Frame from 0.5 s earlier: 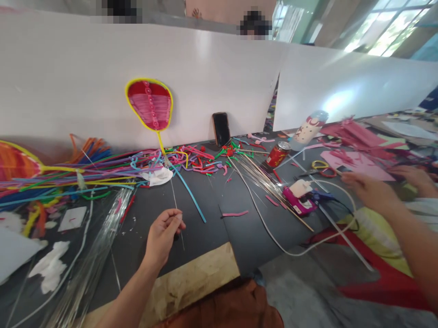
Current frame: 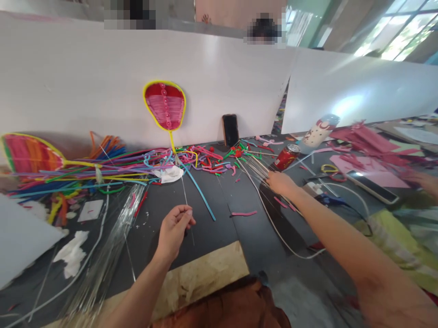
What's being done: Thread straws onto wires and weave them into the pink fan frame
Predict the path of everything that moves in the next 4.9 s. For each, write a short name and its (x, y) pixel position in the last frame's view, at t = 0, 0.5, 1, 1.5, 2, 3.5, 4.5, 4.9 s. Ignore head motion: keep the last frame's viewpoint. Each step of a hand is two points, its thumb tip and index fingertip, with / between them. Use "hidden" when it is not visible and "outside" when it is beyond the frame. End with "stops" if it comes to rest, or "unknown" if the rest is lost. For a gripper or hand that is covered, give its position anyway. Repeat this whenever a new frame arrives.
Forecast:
thin metal wire: (187, 205) (188, 206) (189, 206) (189, 205) (188, 205) (190, 206) (194, 216) (197, 234)
clear plastic straw: hidden hidden hidden hidden hidden (278, 197) (279, 223) (213, 227)
left hand: (193, 210)/(192, 210) (193, 211)/(193, 211) (194, 211)/(193, 211) (195, 211)/(194, 211) (193, 211)/(193, 211) (195, 212)/(195, 211) (197, 214)/(195, 205) (209, 214)/(211, 213)
right hand: (267, 180)/(268, 179) (269, 183)/(268, 184) (275, 196)/(278, 202) (276, 198)/(278, 205) (272, 178)/(272, 180) (269, 190)/(268, 193) (266, 198)/(271, 205) (212, 198)/(215, 201)

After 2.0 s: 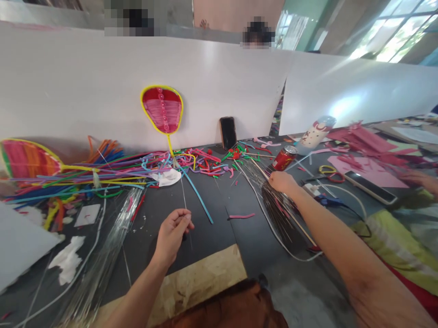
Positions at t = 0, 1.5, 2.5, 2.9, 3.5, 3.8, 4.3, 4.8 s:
thin metal wire: (186, 209) (188, 210) (192, 220) (194, 238) (196, 237) (196, 233) (195, 234) (192, 227)
clear plastic straw: hidden (276, 199) (278, 226) (210, 231) (198, 227) (198, 224) (197, 225) (191, 223)
left hand: (191, 214)/(190, 215) (192, 216)/(193, 215) (194, 218)/(193, 208) (206, 218)/(209, 217) (202, 225)/(200, 230) (201, 222)/(201, 229) (200, 223)/(201, 229) (195, 217)/(194, 224)
right hand: (271, 180)/(271, 182) (267, 192)/(266, 195) (264, 200)/(270, 208) (209, 202)/(213, 204) (198, 208)/(198, 212) (198, 212)/(197, 215) (199, 215)/(197, 216) (203, 210)/(200, 210)

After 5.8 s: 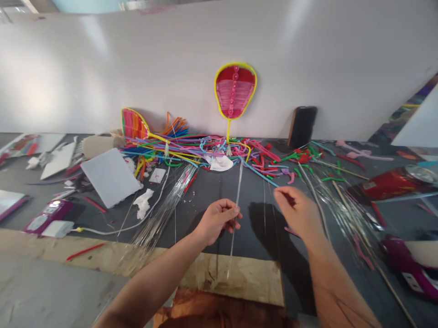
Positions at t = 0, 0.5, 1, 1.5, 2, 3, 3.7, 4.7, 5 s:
thin metal wire: (235, 213) (243, 220) (244, 217) (244, 218) (243, 241) (242, 245) (242, 235) (246, 216) (251, 221)
clear plastic straw: (235, 216) (243, 222) (243, 224) (242, 228) (242, 247) (239, 251) (238, 244) (243, 218) (249, 222)
left hand: (241, 207)/(236, 211) (249, 220)/(243, 222) (248, 219)/(243, 221) (249, 218)/(243, 223) (253, 233)/(248, 235) (254, 234)/(250, 236) (251, 225)/(247, 227) (248, 221)/(251, 228) (245, 216)/(252, 226)
right hand: (277, 196)/(274, 194) (248, 205)/(249, 213) (247, 206)/(249, 214) (247, 206)/(249, 215) (276, 189)/(275, 177) (273, 190)/(267, 181) (255, 201)/(252, 202) (264, 201)/(261, 200) (266, 201)/(264, 205)

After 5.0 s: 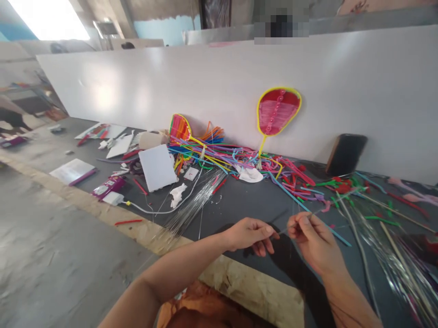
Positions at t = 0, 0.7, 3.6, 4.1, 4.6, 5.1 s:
yellow-rimmed fan with orange, pink and green stripes: (181, 128) (181, 128) (255, 211) (271, 240) (273, 236) (272, 231)
left hand: (276, 226)/(279, 240) (271, 229)/(270, 241) (253, 288)/(251, 251) (238, 273)/(246, 265) (264, 239)/(267, 218) (272, 256)/(268, 218)
right hand: (299, 218)/(296, 221) (280, 229)/(277, 235) unknown

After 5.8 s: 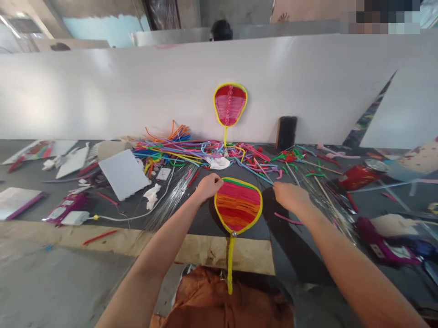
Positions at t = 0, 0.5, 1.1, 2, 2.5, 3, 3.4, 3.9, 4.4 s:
yellow-rimmed fan with orange, pink and green stripes: (238, 205) (227, 194) (235, 193) (239, 186) (236, 193) (238, 194) (235, 207) (234, 206) (228, 198)
left hand: (224, 181)/(221, 184) (210, 172)/(207, 177) (221, 181)/(222, 183) (228, 229)/(243, 210) unknown
right hand: (276, 188)/(275, 190) (248, 183)/(244, 180) (251, 184)/(247, 181) (255, 184)/(254, 180) (251, 186)/(250, 182) (254, 185)/(254, 183) (250, 185)/(242, 180) (262, 212)/(255, 209) (275, 194)/(267, 190)

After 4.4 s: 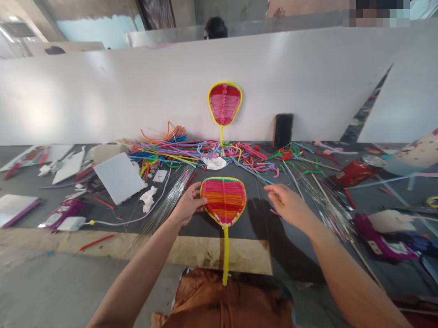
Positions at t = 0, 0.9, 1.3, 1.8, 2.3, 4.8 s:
yellow-rimmed fan with orange, pink and green stripes: (224, 200) (215, 182) (231, 185) (238, 195) (242, 195) (239, 192)
left hand: (210, 198)/(203, 183) (204, 177)/(198, 166) (228, 173)/(221, 158) (219, 193)/(220, 183) (206, 190)/(211, 173) unknown
right hand: (270, 194)/(263, 190) (260, 186)/(251, 183) (258, 180)/(257, 179) unknown

